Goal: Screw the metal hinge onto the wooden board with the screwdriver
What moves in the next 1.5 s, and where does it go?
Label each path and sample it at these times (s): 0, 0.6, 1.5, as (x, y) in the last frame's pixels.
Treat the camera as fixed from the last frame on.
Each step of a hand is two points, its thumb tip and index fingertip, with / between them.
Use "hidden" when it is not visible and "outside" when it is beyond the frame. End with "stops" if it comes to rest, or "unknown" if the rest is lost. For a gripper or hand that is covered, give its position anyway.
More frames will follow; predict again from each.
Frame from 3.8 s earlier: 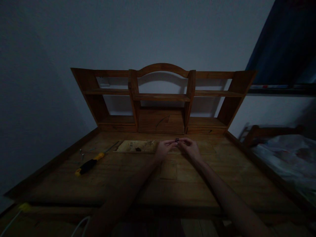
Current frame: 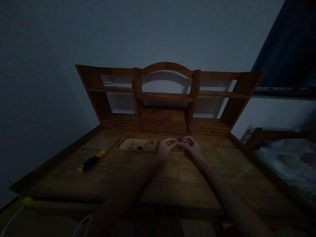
left hand: (179, 143)/(178, 142) (177, 141)/(177, 141) (170, 137)/(174, 138)

